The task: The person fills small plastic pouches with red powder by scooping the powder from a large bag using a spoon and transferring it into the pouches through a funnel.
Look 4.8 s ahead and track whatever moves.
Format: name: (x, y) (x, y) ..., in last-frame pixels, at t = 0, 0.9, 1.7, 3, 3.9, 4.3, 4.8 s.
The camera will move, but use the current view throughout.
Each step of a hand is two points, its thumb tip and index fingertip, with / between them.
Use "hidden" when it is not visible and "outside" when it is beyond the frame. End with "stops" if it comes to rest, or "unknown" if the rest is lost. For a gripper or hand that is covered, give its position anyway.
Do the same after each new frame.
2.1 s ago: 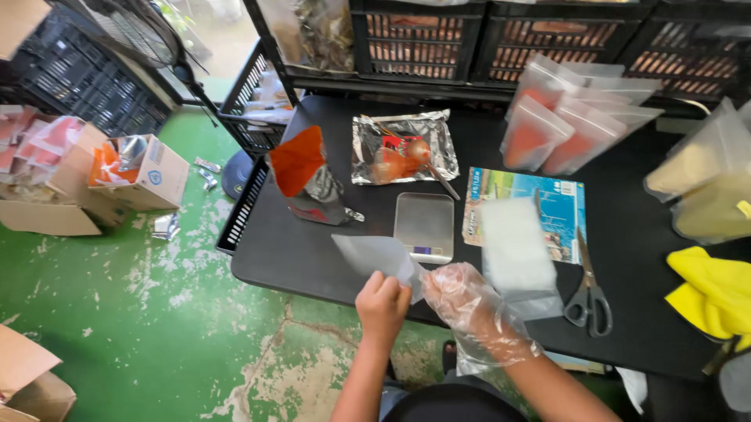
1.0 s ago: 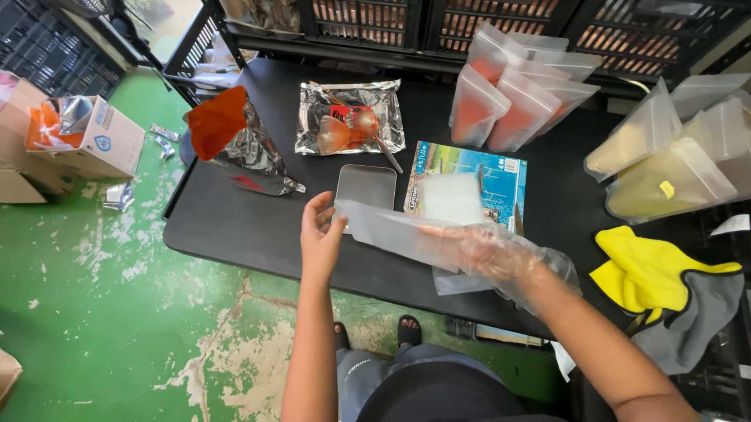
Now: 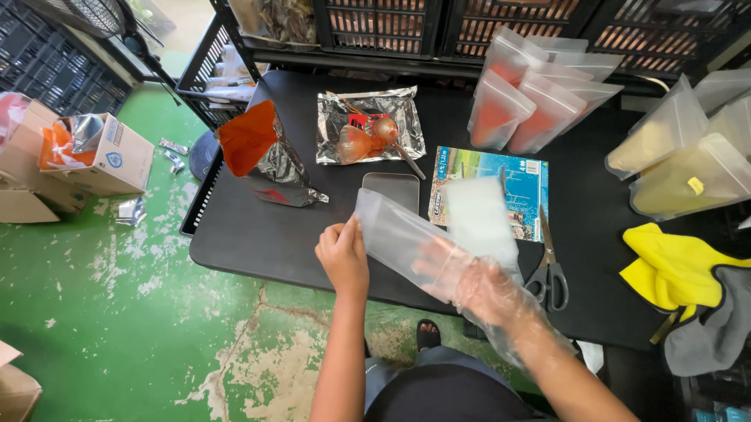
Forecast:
translucent plastic zip pouch: (411, 244) (427, 242) (415, 254) (331, 175) (341, 158) stops
powder-stained clear funnel: (353, 144) (353, 144) (353, 144) (339, 142) (367, 125) (352, 128) (352, 125)
metal spoon: (397, 144) (397, 144) (397, 144) (397, 144) (397, 144) (397, 144) (408, 164)
left hand: (357, 227)/(356, 219) (368, 254)/(368, 250) (418, 258)/(421, 203) (342, 187)/(332, 144) (357, 171)/(342, 122) (357, 168)/(333, 130) (361, 161)/(336, 126)
right hand: (494, 261)/(431, 237) (502, 251)/(488, 243) (426, 262)/(421, 241) (346, 143)/(359, 133) (386, 119)/(382, 106) (397, 139)/(404, 148) (401, 169)/(404, 161)

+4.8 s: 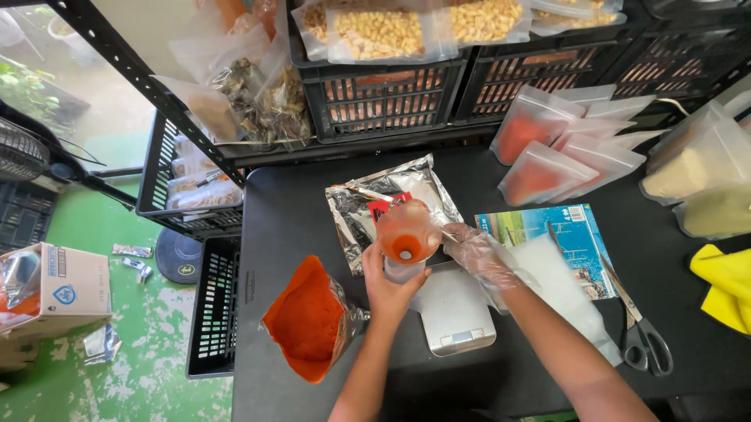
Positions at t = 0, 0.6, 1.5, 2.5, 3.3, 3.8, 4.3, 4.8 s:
translucent plastic zip pouch: (404, 272) (405, 311) (378, 412) (287, 391) (279, 387) (278, 391) (281, 384) (270, 389)
powder-stained clear funnel: (407, 234) (409, 275) (366, 383) (263, 368) (260, 352) (260, 356) (265, 347) (258, 350)
metal spoon: (439, 229) (466, 277) (474, 256) (334, 292) (350, 293) (348, 287) (349, 310) (359, 291)
left hand: (430, 273)/(386, 237) (431, 310)/(387, 272) (394, 375)/(339, 386) (306, 368)/(241, 358) (307, 368)/(241, 346) (303, 373)/(238, 349) (306, 367)/(244, 341) (297, 372)/(230, 341)
right hand: (445, 246)/(443, 233) (503, 314)/(487, 312) (543, 296)/(526, 274) (352, 309)/(347, 296) (359, 310)/(355, 309) (354, 316)/(348, 316) (359, 312)/(353, 313) (394, 295)/(381, 308)

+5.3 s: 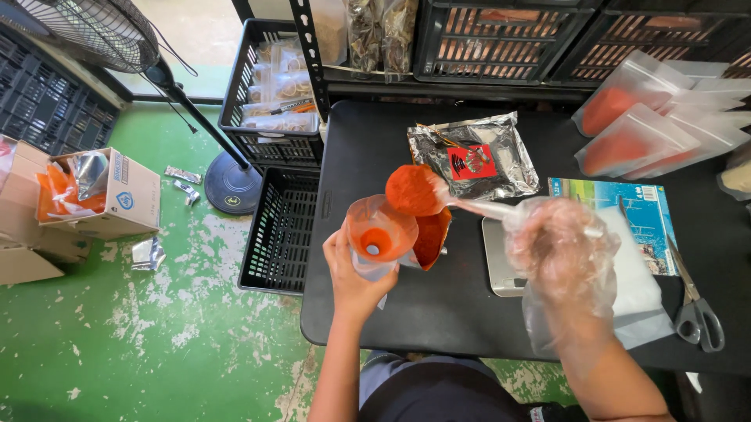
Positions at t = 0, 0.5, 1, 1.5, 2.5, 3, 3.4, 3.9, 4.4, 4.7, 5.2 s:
translucent plastic zip pouch: (373, 268) (367, 274) (366, 277) (364, 275) (354, 280) (350, 277) (355, 276) (361, 278) (363, 279) (369, 280) (358, 281)
powder-stained clear funnel: (380, 230) (369, 237) (372, 242) (368, 239) (355, 243) (349, 240) (363, 240) (365, 241) (370, 243) (379, 247) (353, 248)
metal spoon: (451, 200) (407, 241) (396, 255) (392, 244) (427, 230) (440, 223) (449, 216) (390, 244) (393, 254) (402, 261) (455, 206)
left hand: (393, 269)/(348, 220) (393, 268)/(337, 226) (389, 269)/(338, 229) (390, 265)/(337, 225) (380, 272)/(325, 234) (373, 269)/(317, 230) (370, 274)/(329, 226) (383, 270)/(332, 228) (389, 273)/(340, 228) (392, 275)/(345, 228) (385, 274)/(328, 240)
right hand: (611, 239)/(533, 228) (479, 278)/(446, 259) (447, 280)/(428, 258) (433, 304)/(414, 283) (458, 226)/(458, 221) (482, 229)/(480, 218) (531, 241)/(508, 230) (428, 286)/(414, 271) (440, 305)/(424, 278) (451, 294)/(437, 274) (488, 263)/(479, 253)

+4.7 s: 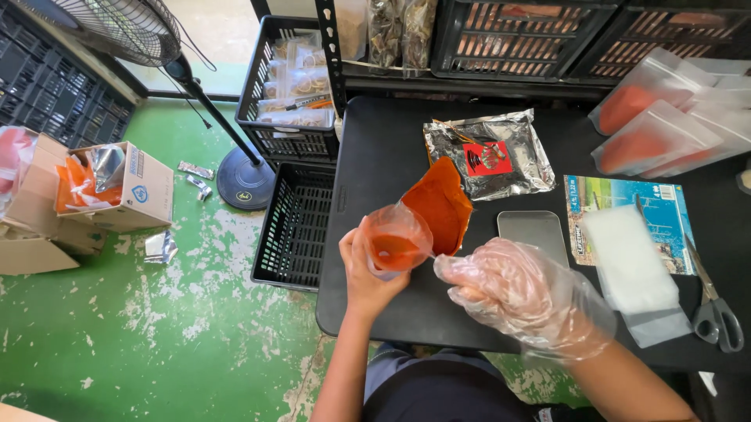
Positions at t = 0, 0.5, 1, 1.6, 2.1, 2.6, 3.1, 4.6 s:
powder-stained clear funnel: (397, 239) (370, 241) (378, 249) (372, 240) (374, 240) (375, 242) stops
metal spoon: (422, 252) (476, 199) (442, 231) (454, 230) (463, 213) (446, 237) (464, 221) (452, 214)
left hand: (408, 268)/(365, 220) (401, 268)/(345, 232) (406, 272)/(348, 238) (397, 268)/(350, 236) (394, 268)/(349, 233) (396, 269)/(350, 233) (399, 274)/(353, 233) (406, 271)/(356, 240)
right hand: (472, 285)/(458, 265) (508, 255)/(499, 246) (466, 221)/(458, 224) (496, 216)/(495, 231) (489, 248)/(494, 245) (483, 219)/(477, 226) (530, 213)/(522, 239) (479, 233)/(478, 233)

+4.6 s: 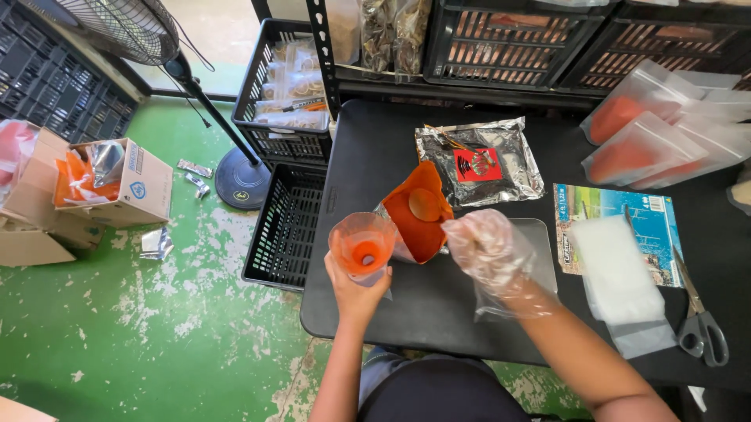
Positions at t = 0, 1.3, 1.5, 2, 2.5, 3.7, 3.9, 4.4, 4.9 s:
translucent plastic zip pouch: (368, 278) (359, 274) (365, 269) (364, 272) (376, 292) (520, 297) (545, 263) (560, 263) (547, 244)
powder-stained clear funnel: (363, 244) (363, 238) (372, 234) (375, 239) (384, 260) (542, 268) (571, 235) (594, 234) (608, 231)
metal spoon: (437, 215) (450, 212) (439, 215) (404, 244) (417, 277) (697, 255) outside outside (521, 224)
left hand: (390, 270)/(340, 237) (380, 265)/(336, 225) (386, 264)/(343, 218) (386, 267)/(341, 220) (397, 285)/(351, 239) (551, 295)/(498, 243) (571, 265)/(519, 209) (596, 280)/(537, 207) (442, 313)/(390, 247)
right hand: (463, 235)/(462, 234) (539, 197)/(518, 229) (519, 226)/(512, 225) (436, 250)/(440, 251) (450, 316)/(462, 308) outside outside outside (570, 272)/(568, 280)

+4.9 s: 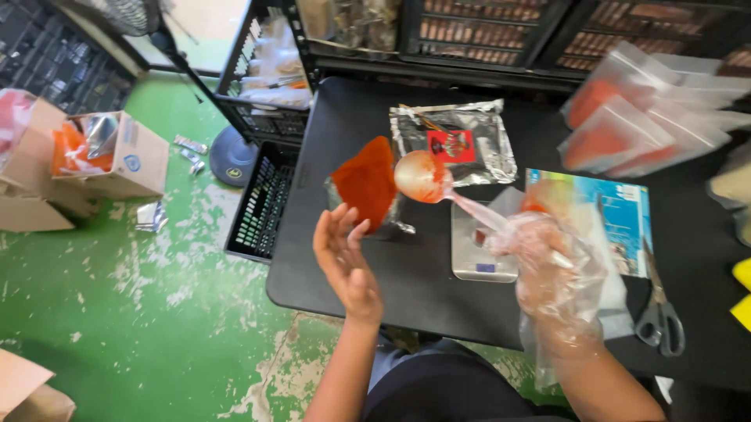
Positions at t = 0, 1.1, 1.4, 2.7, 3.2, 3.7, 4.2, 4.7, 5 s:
translucent plastic zip pouch: (499, 217) (499, 217) (499, 217) (499, 217) (499, 217) (512, 226) (512, 228) (499, 213) (499, 213)
metal spoon: (451, 195) (358, 185) (357, 194) (528, 208) (585, 222) (565, 230) (605, 207) (470, 183) (378, 186)
left hand: (364, 275)/(328, 213) (330, 205)/(334, 189) (330, 200)/(323, 184) (387, 221)/(385, 194) (487, 244)/(486, 201) (543, 243)/(512, 161) (541, 247)/(504, 165) (396, 225)/(353, 164) (288, 198)/(272, 168)
right hand: (492, 242)/(491, 250) (391, 184)/(381, 199) (406, 200)/(388, 224) (634, 265)/(598, 270) (602, 279)/(600, 263) (596, 300)/(580, 277) (671, 295)/(669, 259) (569, 222)/(541, 222) (403, 206)/(398, 207)

